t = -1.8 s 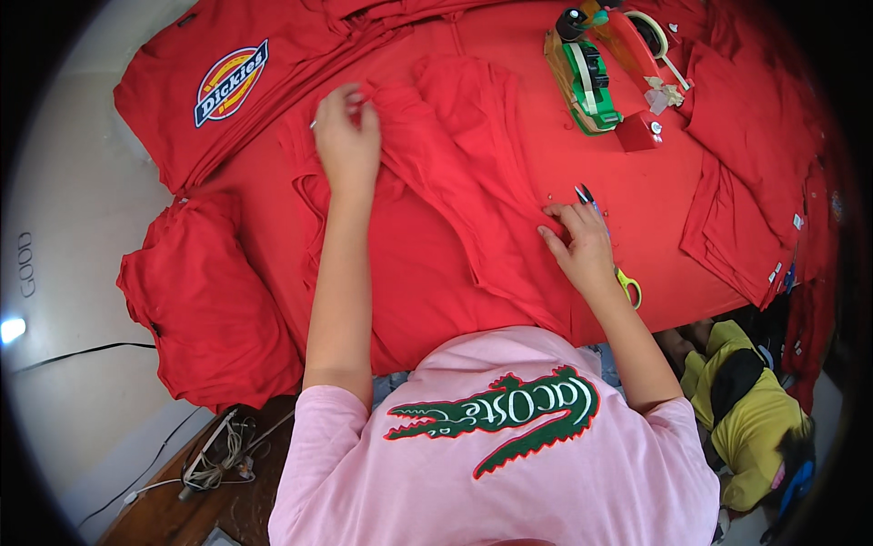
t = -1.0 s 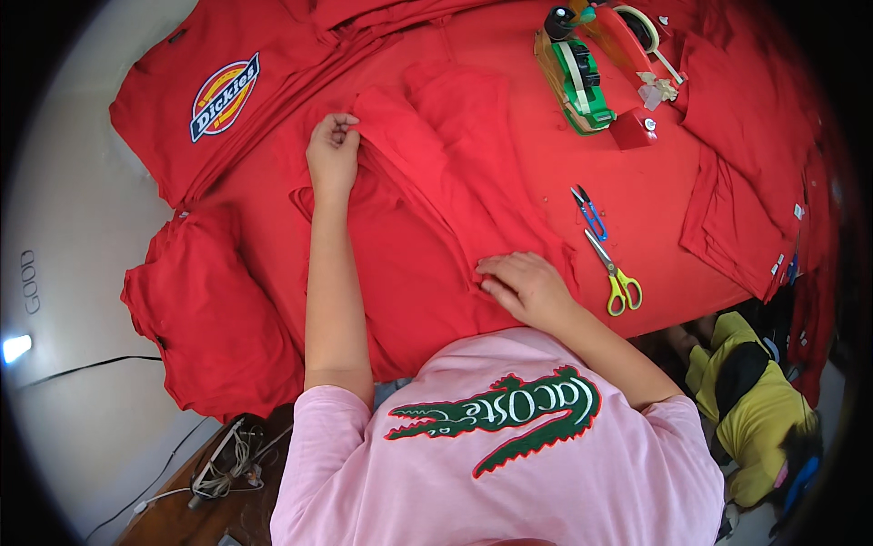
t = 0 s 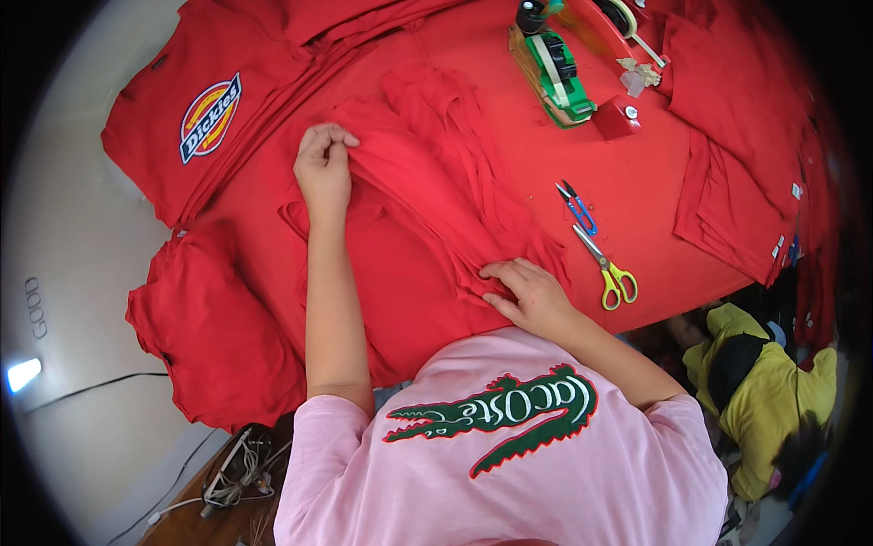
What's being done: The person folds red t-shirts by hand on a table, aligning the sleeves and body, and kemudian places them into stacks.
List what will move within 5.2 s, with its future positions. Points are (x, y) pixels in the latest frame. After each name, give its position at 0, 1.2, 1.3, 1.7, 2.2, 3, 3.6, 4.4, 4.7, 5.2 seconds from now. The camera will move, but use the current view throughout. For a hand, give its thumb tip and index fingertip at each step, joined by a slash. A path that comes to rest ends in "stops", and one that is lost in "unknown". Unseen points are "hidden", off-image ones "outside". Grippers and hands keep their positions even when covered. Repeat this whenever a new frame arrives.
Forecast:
stack of red shirts: (416, 232) (412, 240) (408, 241) (407, 238) (419, 247) (399, 244) (404, 239) (399, 248) (391, 266) (395, 264)
left hand: (347, 145)/(357, 137) (335, 134)/(334, 138) (334, 147)/(334, 152) (345, 153)/(342, 155) (440, 91)/(421, 67) (323, 150)/(324, 149) (325, 143)/(327, 141) (345, 144)/(321, 123) (416, 194)/(351, 120) (361, 167)/(343, 131)
right hand: (493, 293)/(495, 279) (501, 305)/(519, 303) (488, 310)/(501, 307) (454, 277)/(447, 246) (473, 243)/(457, 217) (465, 300)/(456, 288) (513, 237)/(520, 218) (422, 213)/(418, 167) (421, 264)/(394, 230) (497, 284)/(496, 264)

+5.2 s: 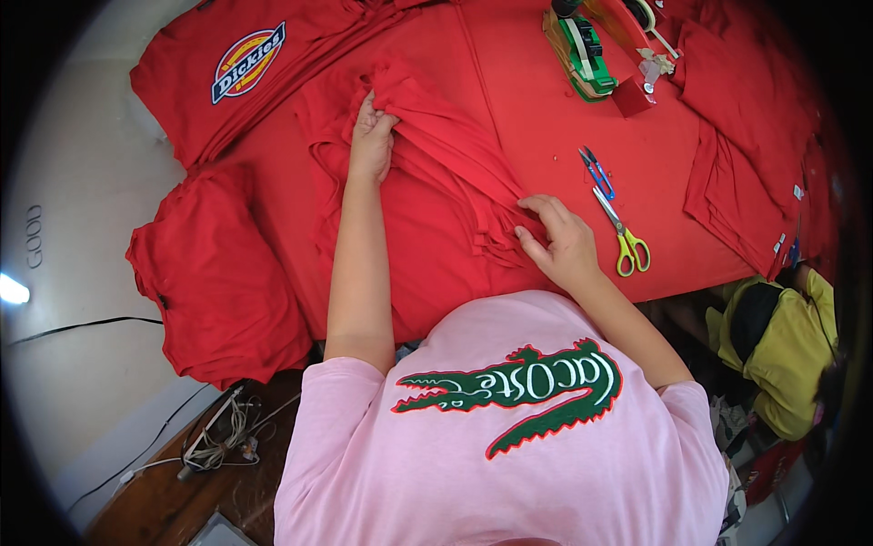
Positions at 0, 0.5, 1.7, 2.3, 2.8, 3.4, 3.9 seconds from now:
stack of red shirts: (423, 205) (437, 206) (441, 199) (441, 205) (434, 202) (433, 210) (428, 211)
small piece of masking tape: hidden hidden (672, 53) (675, 56) (703, 62) (458, 140) hidden
left hand: (399, 113)/(384, 81) (390, 109)/(372, 90) (389, 126)/(428, 124) (384, 128)/(425, 122) (387, 129)/(428, 124) (384, 126)/(441, 117) (387, 124)/(446, 120)
right hand: (523, 230)/(524, 210) (557, 200)/(556, 180) (672, 47)/(669, 47) (683, 59)/(684, 45) (700, 65)/(709, 66) (464, 135)/(470, 121) (465, 140)/(474, 120)

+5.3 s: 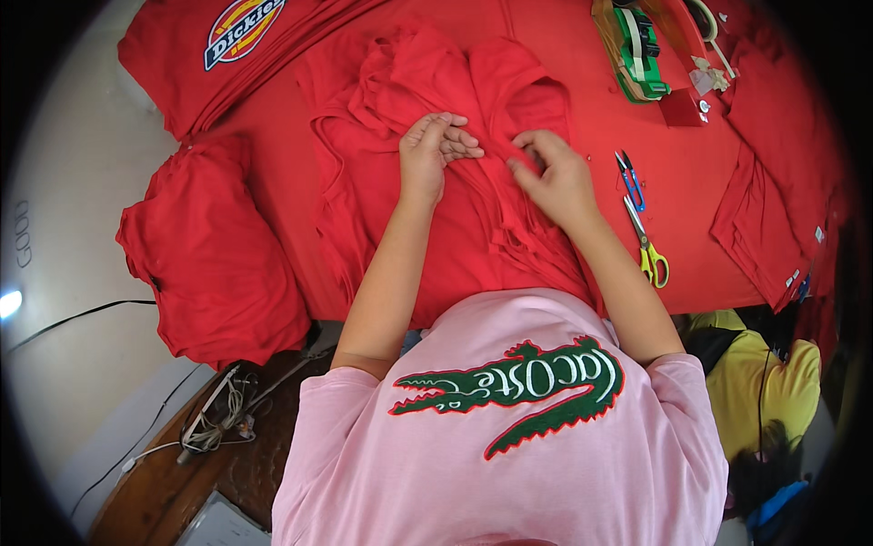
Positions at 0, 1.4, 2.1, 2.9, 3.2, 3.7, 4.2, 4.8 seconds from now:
stack of red shirts: (443, 205) (384, 221) (285, 350) (330, 524) (436, 513) outside stops
red sleeveless shirt: (525, 116) (520, 111) (465, 231) (611, 453) (632, 478) (489, 269) (495, 235) (669, 528)
left hand: (441, 115)/(460, 121) (500, 137)/(481, 125) (272, 415)/(266, 364) (229, 174)/(225, 139) (493, 210)/(476, 165) (370, 247)/(409, 238) (451, 300)/(452, 276) (262, 252)/(245, 226)
right hand: (523, 153)/(533, 134) (515, 164)/(526, 135) (562, 233)/(545, 217) (619, 473)/(639, 450) (636, 484)/(655, 475) (488, 298)/(493, 264) (595, 237)/(615, 232) (719, 525)/(708, 538)

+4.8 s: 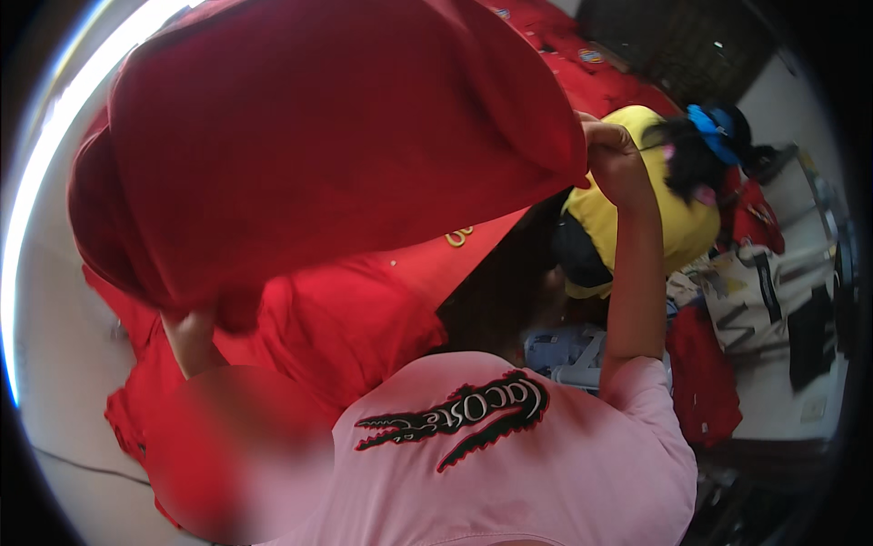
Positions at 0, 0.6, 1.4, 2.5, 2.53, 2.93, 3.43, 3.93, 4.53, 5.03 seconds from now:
red sleeveless shirt: (327, 143) (637, 138) (746, 250) (685, 351) (691, 350) (705, 333) (731, 287) (677, 308) (720, 396) (706, 374)
left hand: (210, 255)/(204, 244) (409, 18)/outside (700, 98)/(708, 93) (648, 222)/(652, 232) (656, 215)/(662, 226) (658, 223)/(665, 216) (701, 122)/(706, 131) (692, 307)/(699, 297) (725, 368)/(730, 359) (674, 330)/(671, 326)
right hand: (575, 150)/(570, 151) (782, 194)/(778, 175) (821, 310)/(818, 302) (752, 412)/(745, 407) (759, 414)/(752, 406) (785, 404)/(785, 395) (800, 412)/(801, 405) (695, 326)/(726, 301) (731, 428)/(735, 425) (719, 350)/(735, 344)

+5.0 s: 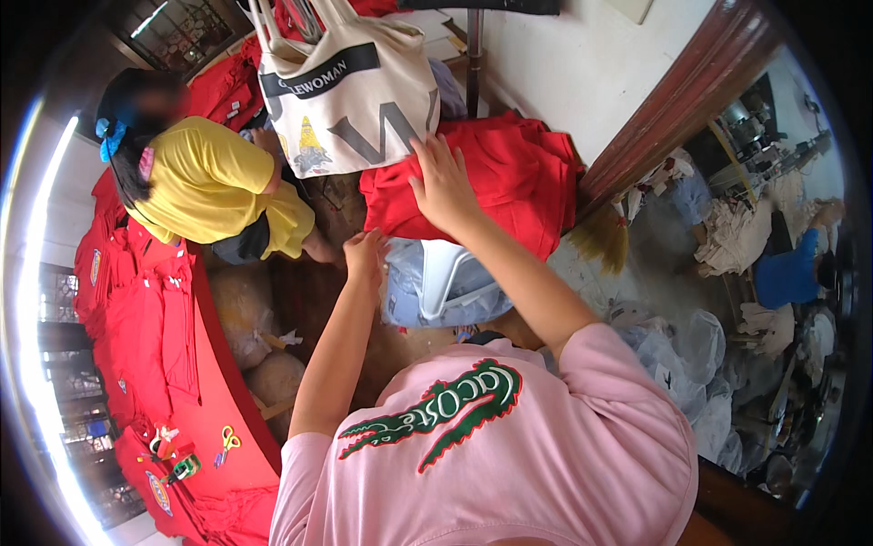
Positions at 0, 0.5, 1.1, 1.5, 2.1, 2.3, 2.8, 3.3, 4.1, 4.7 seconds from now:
stack of red shirts: (243, 516) (243, 516) (243, 516) (243, 516) (243, 516) (243, 516) (281, 522) (292, 527) outside outside
red sleeveless shirt: (457, 191) (470, 195) (471, 191) (483, 188) (458, 186) (434, 187) hidden hidden hidden hidden
left hand: (374, 228)/(372, 226) (439, 212)/(440, 192) (409, 171)/(406, 163) (422, 199)/(423, 187) (408, 357)/(409, 345) (358, 457)/(355, 451) (315, 544)/outside outside outside outside
right hand: (415, 176)/(419, 139) (487, 171)/(489, 146) (492, 150)/(498, 120) (429, 165)/(436, 165) (386, 137)/(400, 121) (378, 158)/(389, 138) (270, 461)/(262, 449) (238, 483)/(234, 473) (237, 479)/(239, 479) (229, 471)/(228, 468)

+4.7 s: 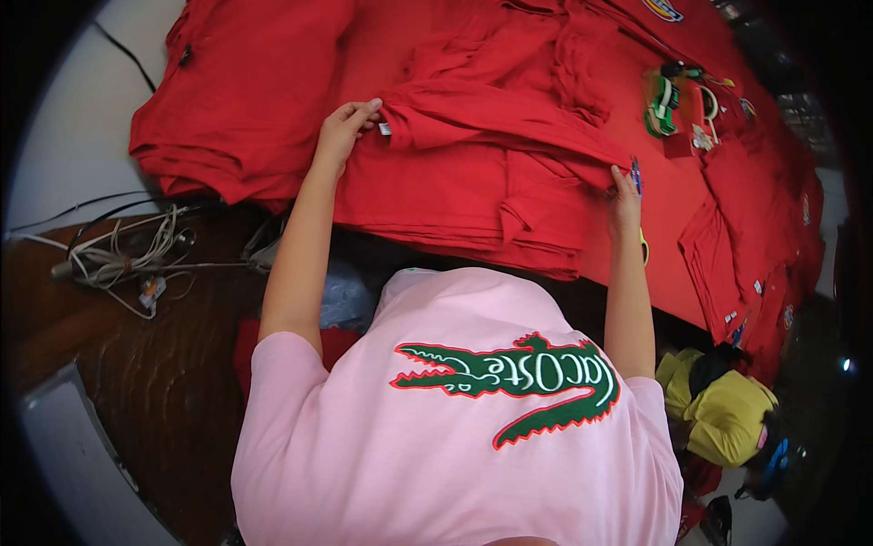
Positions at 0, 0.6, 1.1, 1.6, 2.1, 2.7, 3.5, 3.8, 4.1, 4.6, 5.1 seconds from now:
stack of red shirts: (464, 184) (464, 184) (518, 194) (524, 202) (538, 196) (513, 206) stops
red sleeveless shirt: (498, 116) (483, 145) (500, 166) (502, 158) (518, 173) (533, 101) (504, 96) (514, 82) (570, 79) (547, 95) (463, 63)
left hand: (374, 102)/(375, 108) (342, 134)/(336, 131) (401, 201)/(392, 179) (502, 270)/(516, 239) (426, 154)/(411, 118) outside (457, 156)/(443, 114) (468, 116)/(481, 85) (560, 62)/(579, 73) (481, 88)/(481, 53) (409, 46)/(406, 14)
right hand: (615, 169)/(615, 164) (611, 204)/(602, 204) (571, 243)/(578, 228) (542, 269)/(544, 240) (598, 200)/(619, 187) (711, 122)/(713, 124) (537, 178)/(541, 170) (597, 120)/(589, 120) (586, 111)/(665, 61) (633, 58)/(610, 46) (623, 129)/(617, 111)

